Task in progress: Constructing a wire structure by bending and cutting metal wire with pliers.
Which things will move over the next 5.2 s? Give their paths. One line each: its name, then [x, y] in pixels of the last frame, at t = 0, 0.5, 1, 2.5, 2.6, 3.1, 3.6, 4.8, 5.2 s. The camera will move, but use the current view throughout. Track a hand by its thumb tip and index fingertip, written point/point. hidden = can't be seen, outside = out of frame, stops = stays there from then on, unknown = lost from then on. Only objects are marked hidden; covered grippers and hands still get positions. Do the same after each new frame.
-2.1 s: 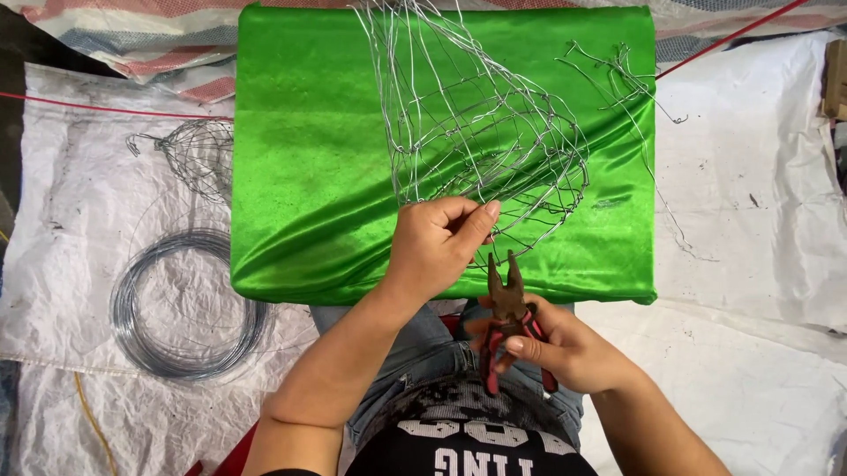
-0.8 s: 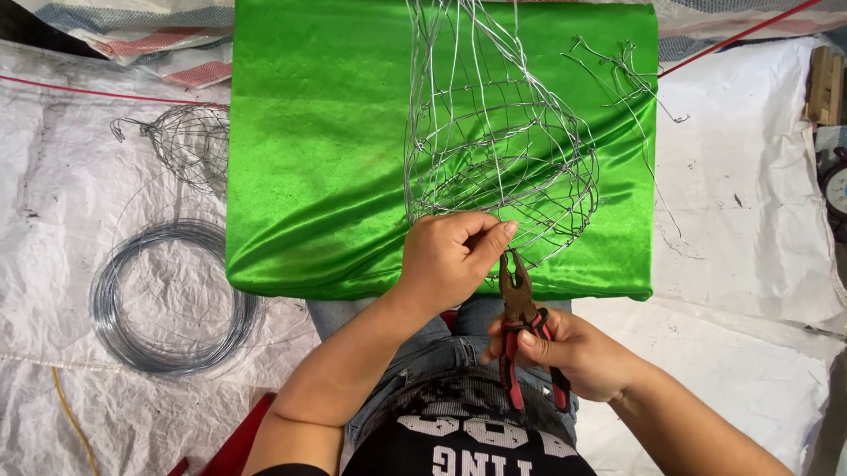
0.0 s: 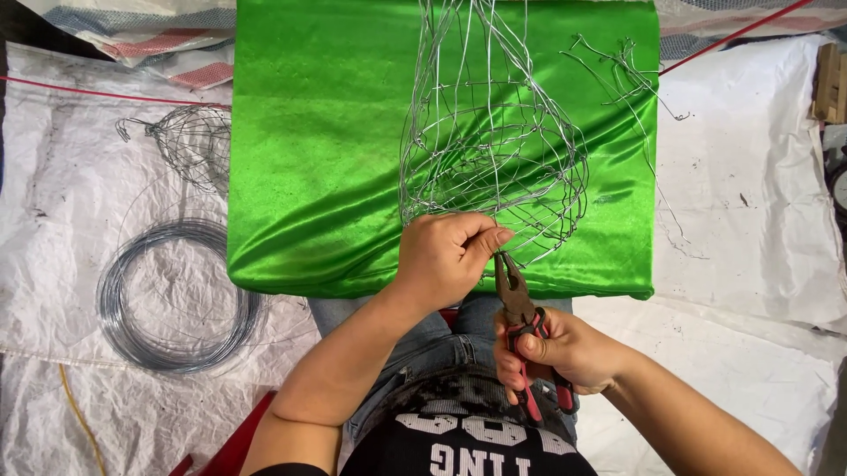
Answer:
large cone-shaped wire basket: [487, 152] [492, 144] [501, 140] [494, 138] [498, 135] [482, 129] [476, 125] [485, 168] [492, 184]
red and black handled pliers: [524, 327] [575, 295] [564, 262] [564, 259] [572, 260] [560, 309] [598, 254] [601, 233] [601, 233]
left hand: [508, 232]/[494, 240] [507, 246]/[512, 196] [507, 260]/[524, 193] [502, 251]/[524, 184] [506, 251]/[521, 186] [490, 215]/[504, 203] [502, 227]/[491, 217] [509, 281]/[504, 279] [499, 302]/[497, 283]
right hand: [521, 344]/[500, 338] [563, 319]/[551, 302] [552, 288]/[558, 253] [552, 285]/[557, 254] [568, 285]/[563, 255] [537, 337]/[513, 328] [583, 279]/[588, 253] [588, 216]/[593, 189] [552, 212]/[555, 224]

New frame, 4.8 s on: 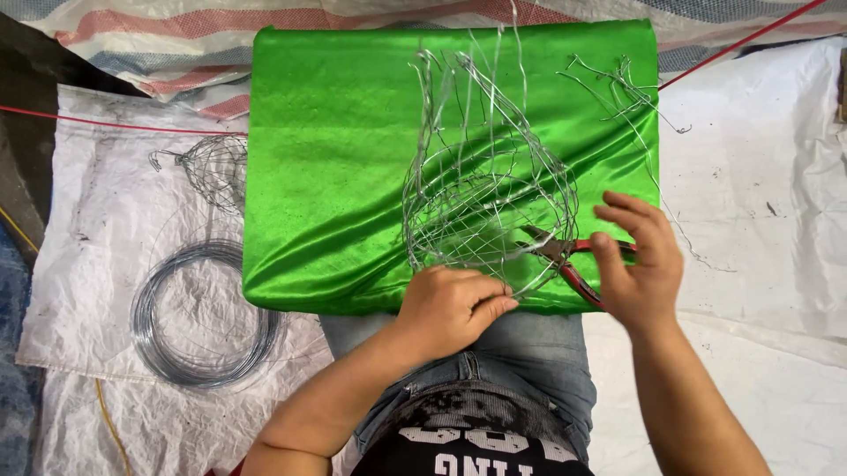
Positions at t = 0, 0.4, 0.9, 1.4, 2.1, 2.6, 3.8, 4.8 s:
large cone-shaped wire basket: [486, 192] [494, 207] [509, 209] [507, 218] [500, 220] [498, 222] [504, 227] [478, 237]
left hand: [511, 300]/[507, 298] [502, 321]/[501, 302] [522, 230]/[465, 148] [490, 220]/[478, 146] [497, 208]/[509, 183] [484, 182]/[495, 205] [504, 200]/[488, 223] [479, 172]/[478, 111]
right hand: [589, 235]/[595, 210] [554, 232]/[557, 244] [547, 263]/[549, 276] [539, 263]/[539, 270] [528, 260]/[532, 270] [535, 261]/[534, 272] [535, 267]/[536, 275] [521, 278]/[526, 287]

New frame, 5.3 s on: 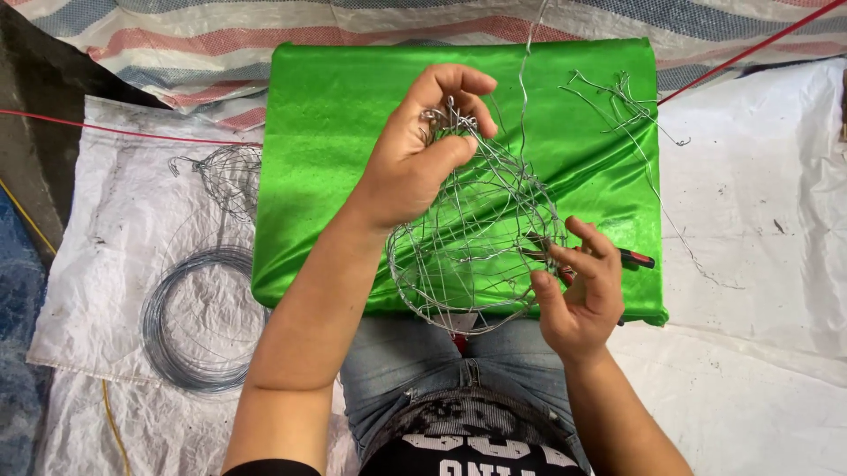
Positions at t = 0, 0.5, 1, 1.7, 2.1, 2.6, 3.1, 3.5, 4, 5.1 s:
large cone-shaped wire basket: [472, 225] [471, 251] [463, 206] [456, 202] [468, 185] [468, 179] [471, 178] [472, 183] [478, 187] [474, 218]
left hand: [468, 146]/[488, 87] [503, 179]/[526, 151] [442, 102]/[447, 66] [373, 47]/[386, 16] [365, 52]/[367, 19] [347, 79]/[346, 49] [351, 89]/[351, 58] [378, 114]/[370, 82] [397, 138]/[391, 106] [419, 214]/[349, 186]
right hand: [534, 274]/[552, 251] [506, 225]/[505, 212] [570, 223]/[604, 171] [556, 300]/[601, 199] [491, 315]/[527, 254] [470, 293]/[556, 222] [478, 284]/[539, 245] [471, 291]/[552, 222] [470, 250]/[507, 206] [519, 270]/[539, 266]

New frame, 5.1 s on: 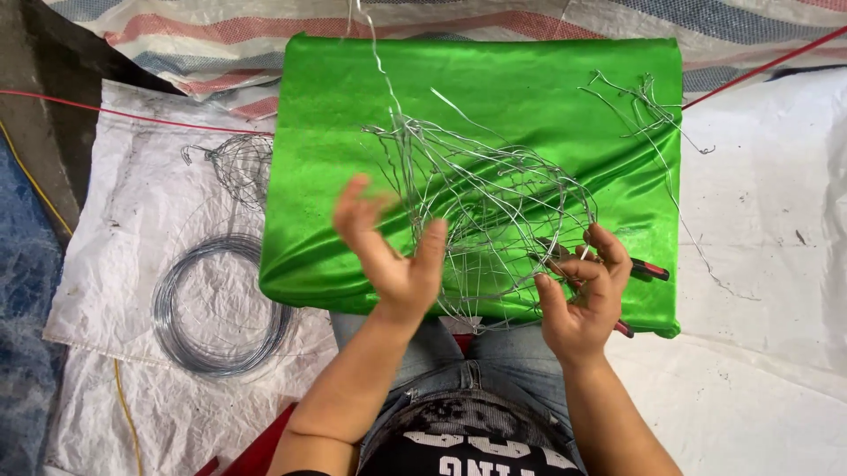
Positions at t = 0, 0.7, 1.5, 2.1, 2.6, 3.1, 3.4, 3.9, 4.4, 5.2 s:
large cone-shaped wire basket: [492, 218] [497, 226] [479, 194] [477, 189] [478, 193] [477, 196] [476, 194] [476, 193] [477, 194] [488, 197]
left hand: [439, 212]/[371, 181] [485, 234]/[475, 245] [435, 139]/[440, 151] [420, 135]/[430, 140] [418, 142]/[428, 147] [451, 207]/[406, 162] [487, 260]/[450, 195] [481, 253]/[452, 196] [482, 254]/[455, 197] [519, 294]/[504, 235]
right hand: [536, 274]/[557, 271] [542, 301]/[542, 300] [544, 279]/[544, 267] [537, 275]/[546, 267] [538, 271]/[548, 271] [542, 277]/[552, 274] [545, 276]/[552, 271] [543, 275]/[549, 274] [543, 275]/[551, 265] [560, 269]/[563, 254]

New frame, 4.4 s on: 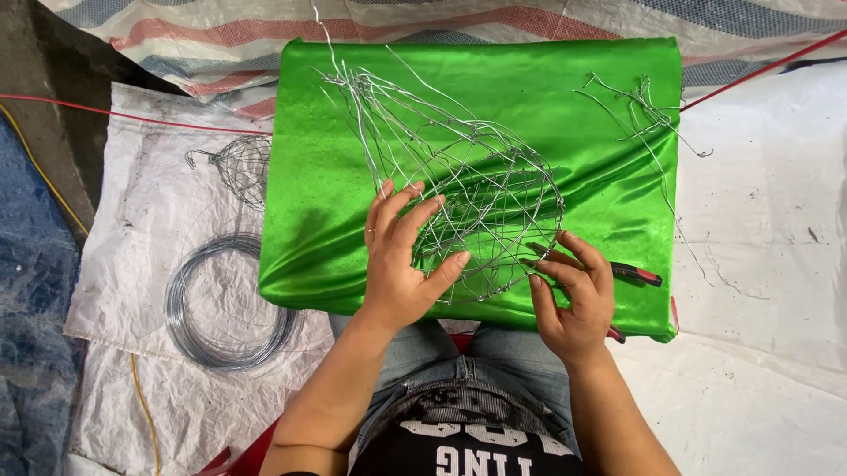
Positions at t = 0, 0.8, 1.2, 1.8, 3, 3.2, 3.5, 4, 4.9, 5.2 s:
large cone-shaped wire basket: [466, 194] [479, 197] [503, 192] [646, 174] [532, 170] [531, 159] [515, 154] [501, 155] [486, 183] [488, 184]
left hand: [470, 255]/[442, 198] [508, 294]/[492, 235] [475, 246]/[443, 204] [346, 187]/[319, 154] [485, 271]/[408, 203] [489, 281]/[407, 205] [523, 290]/[493, 245] [508, 271]/[488, 259] [513, 224]/[492, 232] [509, 226]/[495, 231]
right hand: [534, 274]/[542, 264] [554, 266]/[558, 251] [568, 264]/[575, 253] [678, 279]/[680, 271] [602, 217]/[580, 210] [598, 212]/[576, 206] [590, 212]/[573, 205] [621, 195]/[581, 195] [514, 259]/[516, 247] [517, 262]/[516, 254]

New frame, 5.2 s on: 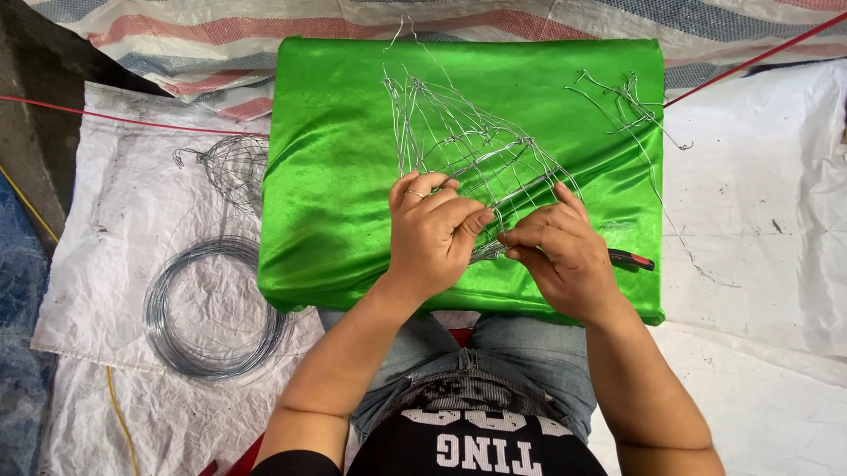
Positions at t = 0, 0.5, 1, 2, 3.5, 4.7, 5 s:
large cone-shaped wire basket: [476, 172] [492, 187] [500, 190] [518, 182] [484, 191] [476, 216] [413, 209]
left hand: [497, 209]/[484, 216] [524, 258]/[513, 251] [529, 263]/[521, 258] [452, 224]/[466, 202] [401, 222]/[424, 210] [446, 205]/[454, 179] [354, 201]/[358, 207]
right hand: [504, 246]/[504, 238] [529, 269]/[518, 267] [532, 277]/[526, 276] [555, 270]/[559, 265] [575, 221]/[558, 168] [555, 238]/[553, 201] [643, 177]/[671, 160]

